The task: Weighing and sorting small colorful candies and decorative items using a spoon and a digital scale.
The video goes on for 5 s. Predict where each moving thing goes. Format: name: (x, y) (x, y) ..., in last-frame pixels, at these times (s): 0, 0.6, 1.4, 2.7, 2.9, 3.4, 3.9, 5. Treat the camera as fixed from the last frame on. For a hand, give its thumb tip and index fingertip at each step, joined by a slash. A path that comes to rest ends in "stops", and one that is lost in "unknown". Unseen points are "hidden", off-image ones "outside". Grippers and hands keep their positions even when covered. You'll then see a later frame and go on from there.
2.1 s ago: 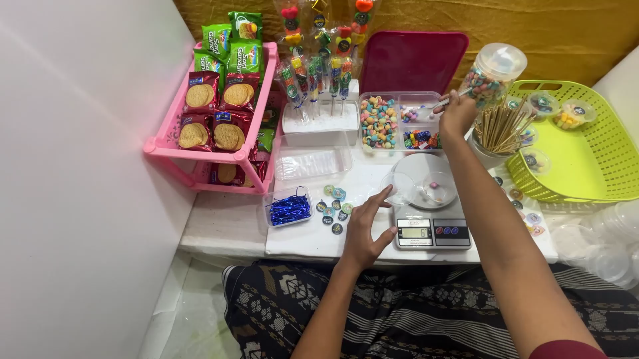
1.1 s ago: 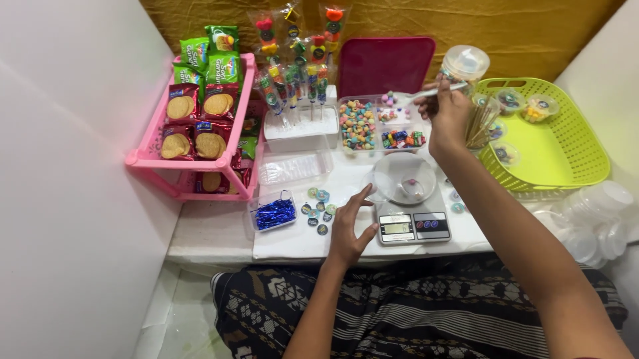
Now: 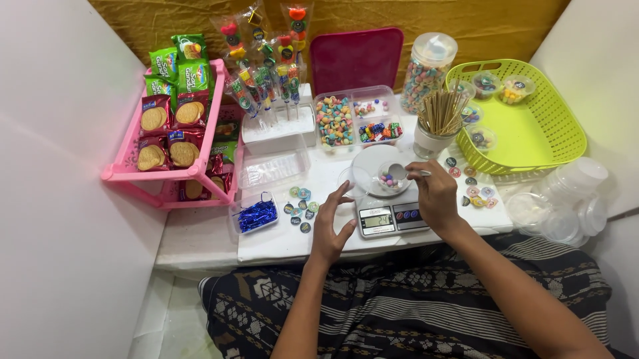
small white plastic spoon: (411, 173) (416, 168) (382, 95) (386, 88) (387, 75) (442, 119) (428, 170) (417, 173)
right hand: (408, 170)/(406, 171) (425, 165)/(413, 164) (375, 85)/(378, 91) (411, 81)/(395, 84) (416, 68)/(398, 68) (477, 105)/(451, 111) (443, 160)/(426, 166) (431, 168)/(414, 171)

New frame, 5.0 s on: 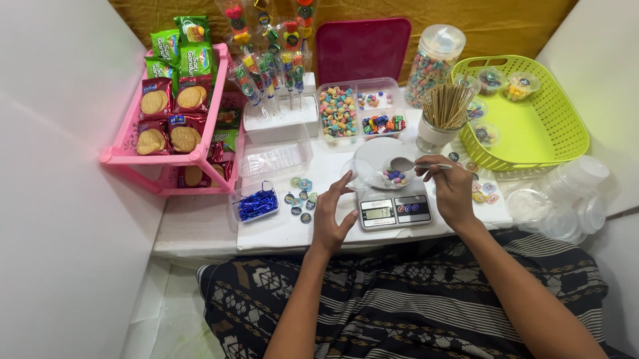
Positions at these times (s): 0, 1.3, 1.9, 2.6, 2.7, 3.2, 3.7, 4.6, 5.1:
small white plastic spoon: (417, 166) (388, 88) (384, 95) (383, 92) (383, 87) (393, 105) (421, 162) (411, 169) (407, 140)
right hand: (432, 160)/(415, 163) (389, 86)/(385, 91) (383, 90)/(381, 100) (398, 86)/(388, 87) (400, 83)/(389, 82) (411, 102)/(391, 100) (447, 154)/(424, 156) (425, 172)/(408, 167) (415, 146)/(404, 138)

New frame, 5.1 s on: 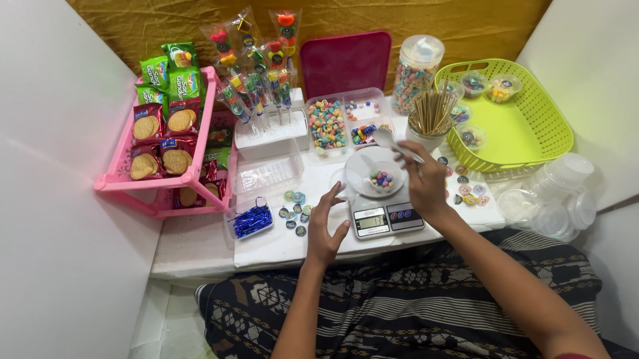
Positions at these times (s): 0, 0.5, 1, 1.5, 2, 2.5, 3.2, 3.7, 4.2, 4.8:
small white plastic spoon: (396, 147) (368, 95) (373, 102) (369, 103) (374, 89) (394, 106) (407, 170) (398, 177) (398, 185) (399, 177)
right hand: (403, 152)/(393, 144) (366, 90)/(365, 98) (374, 94)/(365, 104) (387, 95)/(374, 97) (398, 84)/(383, 84) (428, 98)/(404, 98) (424, 160)/(405, 167) (407, 180)/(395, 175) (408, 193)/(394, 182) (415, 183)/(397, 176)

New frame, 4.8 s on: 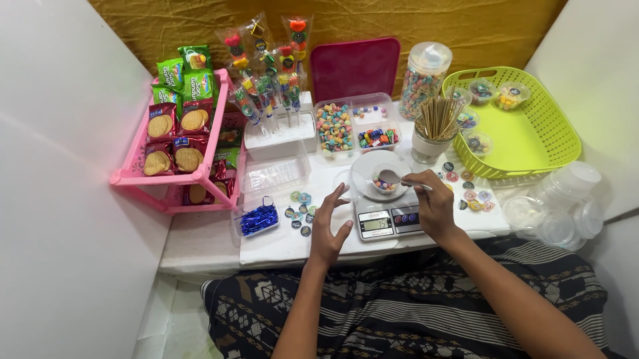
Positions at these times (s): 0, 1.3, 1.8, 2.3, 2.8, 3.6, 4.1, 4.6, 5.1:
small white plastic spoon: (402, 181) (405, 176) (402, 154) (376, 95) (372, 106) (377, 99) (382, 94) (420, 158) (406, 178)
right hand: (419, 186)/(401, 180) (425, 179)/(407, 176) (416, 158)/(406, 155) (375, 96)/(373, 96) (378, 102)/(370, 104) (402, 94)/(387, 93) (414, 89)/(394, 88) (456, 151)/(430, 154) (419, 178)/(406, 175)

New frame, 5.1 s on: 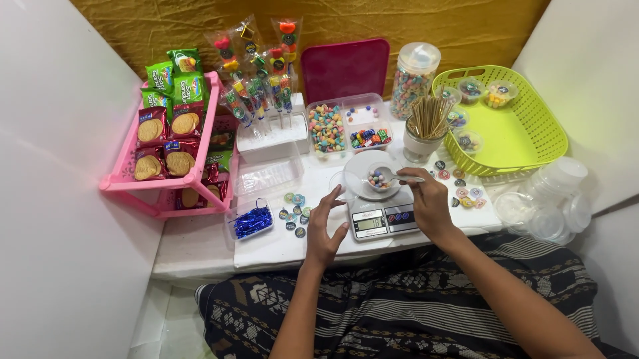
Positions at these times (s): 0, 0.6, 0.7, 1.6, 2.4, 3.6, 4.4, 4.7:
small white plastic spoon: (398, 177) (396, 177) (396, 177) (398, 175) (394, 176) (396, 178) (395, 176) (372, 121)
right hand: (412, 177)/(398, 174) (405, 187)/(394, 176) (406, 187)/(396, 176) (412, 184)/(398, 175) (395, 191)/(391, 187) (406, 188)/(396, 186) (410, 186)/(397, 183) (378, 123)/(370, 121)

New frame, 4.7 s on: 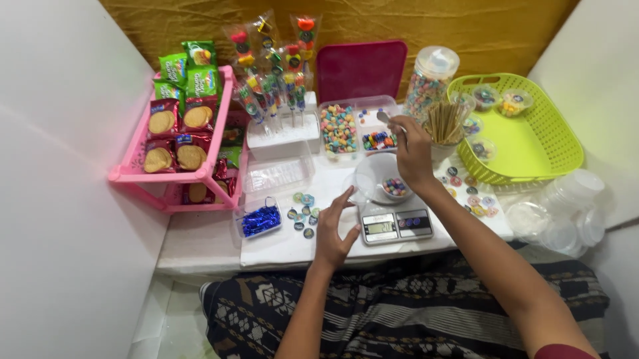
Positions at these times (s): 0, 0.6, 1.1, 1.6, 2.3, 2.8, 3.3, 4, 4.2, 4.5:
small white plastic spoon: (390, 123) (378, 107) (387, 101) (389, 103) (375, 114) (378, 108) (379, 105) (394, 88) (408, 108) (428, 159)
right hand: (396, 125)/(388, 122) (382, 109)/(379, 109) (388, 89)/(385, 101) (383, 98)/(385, 105) (387, 101)/(392, 97) (392, 95)/(390, 97) (398, 103)/(399, 100) (422, 82)/(414, 81) (438, 101)/(430, 101) (456, 154)/(448, 154)

